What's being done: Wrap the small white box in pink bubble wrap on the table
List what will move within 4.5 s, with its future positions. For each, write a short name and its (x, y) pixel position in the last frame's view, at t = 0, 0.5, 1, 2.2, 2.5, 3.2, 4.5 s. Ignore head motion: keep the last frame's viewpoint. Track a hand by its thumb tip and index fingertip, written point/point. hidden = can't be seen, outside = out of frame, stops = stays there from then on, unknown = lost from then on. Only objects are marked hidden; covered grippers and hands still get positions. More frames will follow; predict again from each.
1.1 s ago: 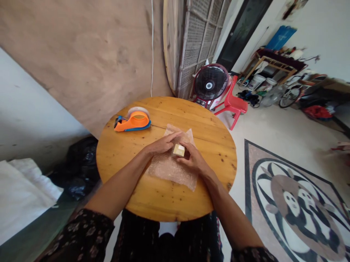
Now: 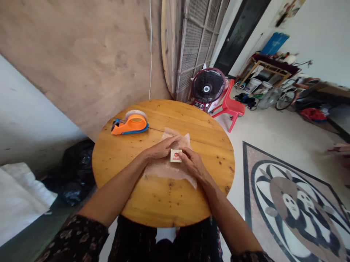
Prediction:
pink bubble wrap sheet: (172, 164) (171, 164) (170, 165) (172, 167) (178, 164) (179, 151) (181, 152)
left hand: (176, 150)/(182, 138) (174, 148)/(181, 138) (173, 149)/(182, 138) (168, 154)/(176, 145) (160, 182)/(175, 166) (174, 164)/(176, 166) (181, 151)/(177, 153)
right hand: (180, 153)/(178, 148) (175, 160)/(177, 148) (173, 162)/(176, 149) (186, 159)/(182, 146) (189, 153)/(182, 143) (184, 149)/(178, 147) (187, 154)/(187, 152)

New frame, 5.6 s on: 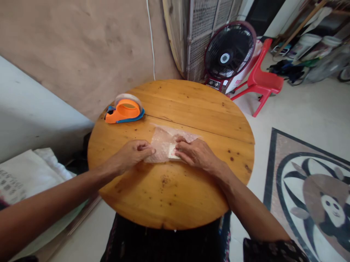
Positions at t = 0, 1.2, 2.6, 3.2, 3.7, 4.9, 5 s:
pink bubble wrap sheet: (170, 146) (174, 144) (178, 148) (179, 147) (179, 147) (183, 149) (184, 148)
left hand: (156, 150)/(151, 155) (167, 146)/(164, 147) (178, 151)/(174, 139) (170, 152)/(179, 149) (173, 152)/(172, 149) stops
right hand: (177, 153)/(178, 153) (178, 152)/(173, 134) (176, 154)/(173, 134) (176, 160)/(173, 134) (175, 160)/(172, 134) (182, 122)/(182, 124) (185, 120)/(186, 123)

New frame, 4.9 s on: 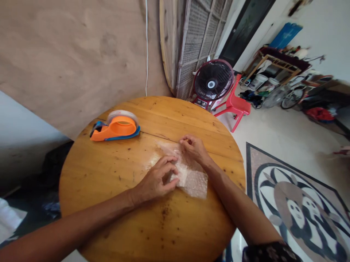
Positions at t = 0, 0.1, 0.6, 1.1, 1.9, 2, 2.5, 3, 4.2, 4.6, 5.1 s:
pink bubble wrap sheet: (185, 171) (185, 170) (190, 169) (192, 170) (195, 169) (194, 169) (194, 172) (191, 170) (181, 167) (181, 166) (182, 162)
left hand: (175, 178)/(177, 176) (175, 178)/(177, 173) (176, 182)/(181, 171) (178, 181)/(183, 171) (177, 179)/(181, 171) (178, 179)/(181, 170) (178, 181)/(180, 171) (178, 182)/(179, 171) (178, 181)/(181, 173) (177, 180)/(181, 171) (183, 174)/(179, 170)
right hand: (181, 141)/(180, 143) (184, 139)/(184, 142) (194, 139)/(194, 142) (196, 140)/(194, 143) (193, 138)/(195, 142) (193, 138)/(195, 142) (219, 168)/(217, 161) (195, 183)/(200, 183) (183, 172)/(185, 175) (183, 182)/(180, 172) (180, 185)/(178, 172)

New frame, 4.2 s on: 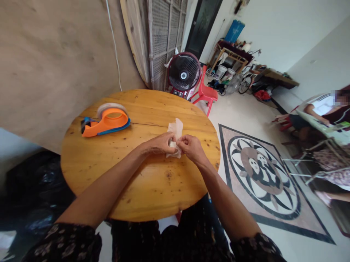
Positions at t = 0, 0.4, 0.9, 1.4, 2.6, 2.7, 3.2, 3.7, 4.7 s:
pink bubble wrap sheet: (174, 140) (174, 140) (174, 136) stops
left hand: (174, 149)/(175, 144) (173, 150)/(175, 144) (177, 143)/(173, 143) (173, 139)/(171, 142) (173, 147)/(179, 145) stops
right hand: (177, 142)/(179, 144) (179, 149)/(175, 144) (176, 152)/(173, 144) (176, 152)/(174, 141) (181, 118)/(177, 118) (178, 115)/(174, 115) (180, 121)/(178, 125) (171, 113)/(173, 121) (175, 123)/(172, 122)

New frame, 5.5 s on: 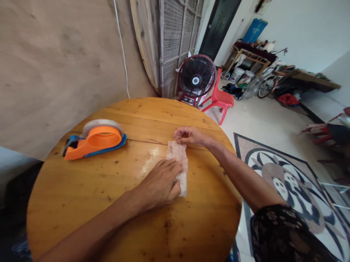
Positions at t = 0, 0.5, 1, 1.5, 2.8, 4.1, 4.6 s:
small white box with red logo: hidden hidden hidden (174, 192) (182, 207) (176, 185) (178, 184)
pink bubble wrap sheet: (178, 163) (179, 166) (179, 183) (174, 191) (182, 206) (176, 185) (178, 185)
left hand: (176, 182)/(182, 174) (175, 181)/(183, 172) (175, 182)/(170, 176) (173, 187)/(175, 173) (184, 206)/(181, 193) (178, 180)/(175, 160) (178, 178)/(176, 160)
right hand: (178, 144)/(175, 138) (180, 145)/(172, 139) (183, 169)/(172, 160) (185, 202)/(172, 188) (193, 194)/(185, 174) (177, 173)/(170, 163) (177, 168)/(174, 162)

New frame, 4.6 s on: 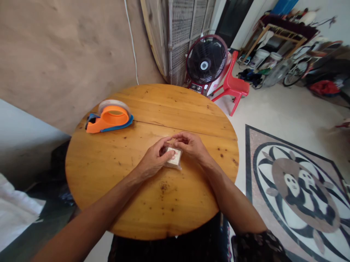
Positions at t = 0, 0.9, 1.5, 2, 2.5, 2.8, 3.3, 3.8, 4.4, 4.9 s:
left hand: (174, 151)/(174, 138) (172, 151)/(174, 146) (173, 150)/(176, 146) (173, 150)/(175, 146) (171, 150)/(175, 147) (173, 153)/(174, 146) (172, 153)/(177, 150) (172, 153)/(177, 150) (172, 153)/(171, 141) (172, 152)/(172, 142)
right hand: (174, 144)/(172, 139) (173, 145)/(172, 142) (176, 144)/(173, 142) (176, 147)/(171, 143) (177, 147)/(172, 141) (179, 145)/(175, 141) (180, 142)/(178, 139) (179, 143)/(177, 139) (179, 147)/(174, 141) (177, 151)/(170, 150)

